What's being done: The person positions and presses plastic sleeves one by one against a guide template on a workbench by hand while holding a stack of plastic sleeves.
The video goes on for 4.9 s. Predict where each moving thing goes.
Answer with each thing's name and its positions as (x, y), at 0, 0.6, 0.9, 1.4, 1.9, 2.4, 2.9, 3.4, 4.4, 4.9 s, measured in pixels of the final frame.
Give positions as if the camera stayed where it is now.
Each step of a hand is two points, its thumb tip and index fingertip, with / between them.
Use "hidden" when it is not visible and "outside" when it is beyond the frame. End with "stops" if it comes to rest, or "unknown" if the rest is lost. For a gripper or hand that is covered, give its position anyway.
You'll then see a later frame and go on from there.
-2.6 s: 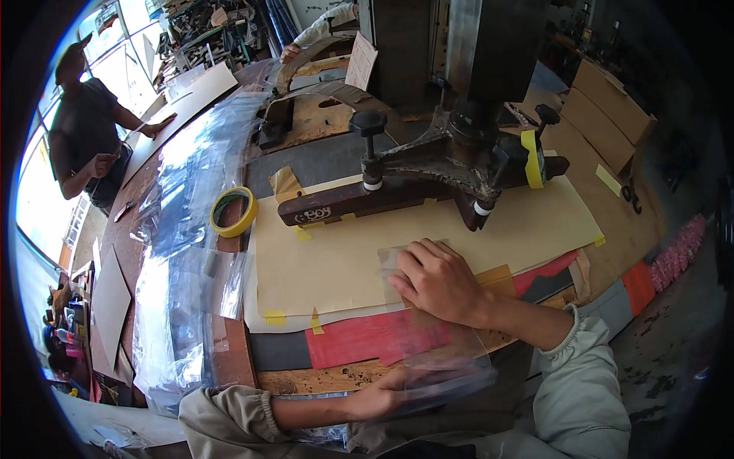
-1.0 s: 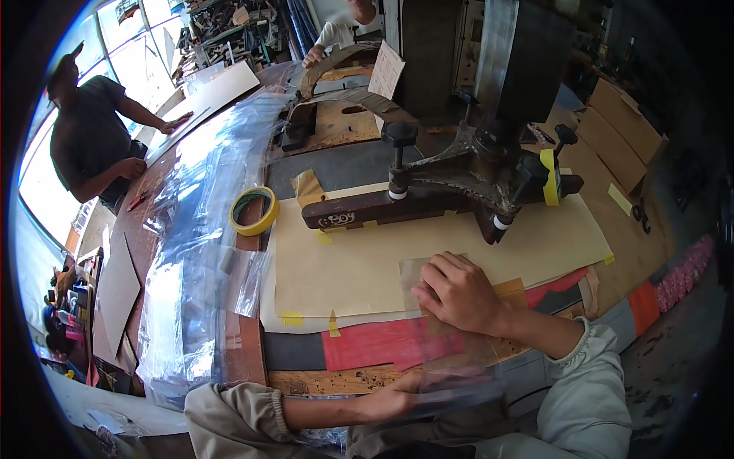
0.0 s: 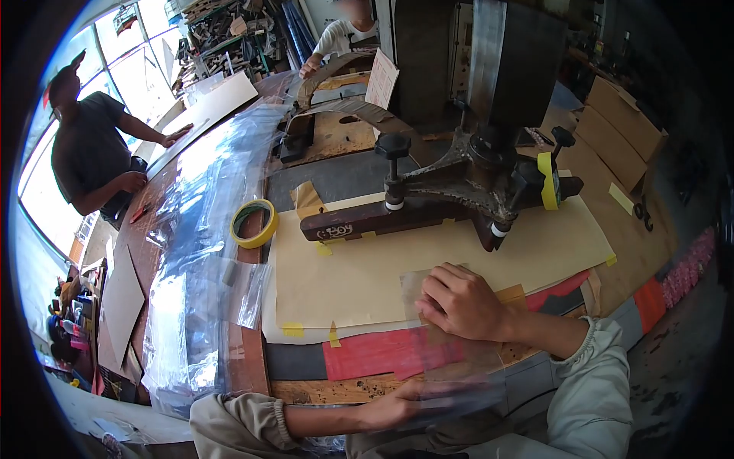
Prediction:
left hand: (443, 410)/(469, 387) (430, 408)/(450, 392) (439, 411)/(464, 390) (449, 409)/(478, 387) (442, 411)/(470, 390) (442, 409)/(469, 388) (423, 410)/(447, 392) (435, 412)/(465, 389) stops

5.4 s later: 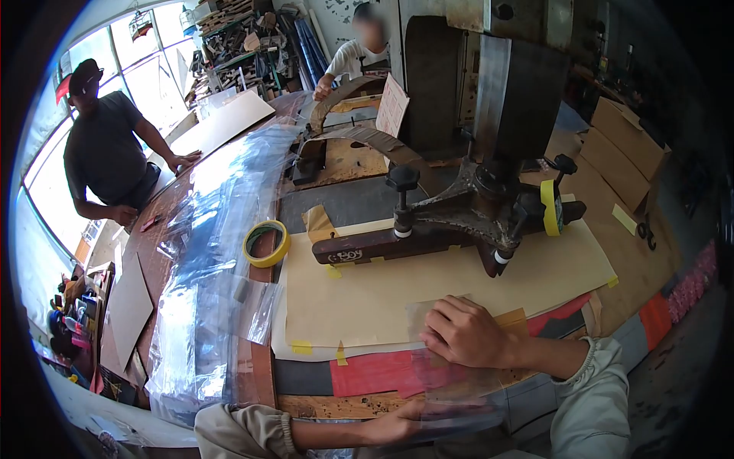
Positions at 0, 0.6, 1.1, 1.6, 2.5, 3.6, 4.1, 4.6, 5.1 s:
stack of clear plastic sleeves: (461, 391) (460, 396) (466, 430) (476, 441) (454, 413) (447, 394) (448, 385) stops
left hand: (441, 429)/(469, 407) (446, 431)/(479, 408) outside/(485, 440) (456, 458)/(490, 427) (427, 416)/(450, 392) (443, 383)/(450, 380) (445, 380)/(462, 373) stops
right hand: (427, 337)/(436, 327) (427, 337)/(435, 327) (447, 374)/(448, 365) (453, 415)/(440, 408) (457, 272)/(442, 252) (413, 324)/(411, 282) (411, 324)/(408, 283) (417, 318)/(410, 284) (418, 319)/(412, 285)

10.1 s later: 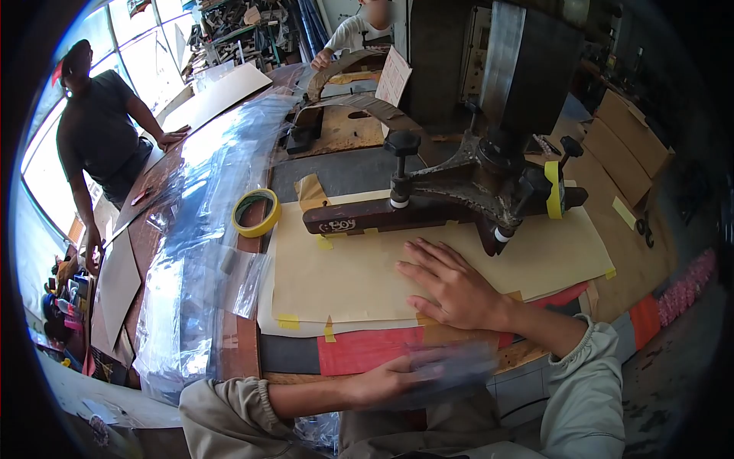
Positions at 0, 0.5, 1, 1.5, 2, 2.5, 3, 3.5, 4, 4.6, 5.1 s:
left hand: (444, 370)/(460, 353) (440, 368)/(454, 353) (436, 362)/(448, 350) (438, 363)/(444, 354) (438, 371)/(448, 355) (426, 356)/(439, 356) (424, 359)/(435, 357) (422, 360)/(434, 356) (424, 355)/(436, 350) (417, 352)/(429, 351) (417, 351)/(428, 357)
right hand: (414, 301)/(405, 265) (414, 299)/(407, 262) (414, 289)/(408, 254) (414, 285)/(410, 255) (412, 296)/(421, 262) (405, 286)/(417, 253) (405, 282)/(415, 248) (406, 279)/(415, 247) (409, 271)/(414, 244) (413, 266)/(415, 242) unknown

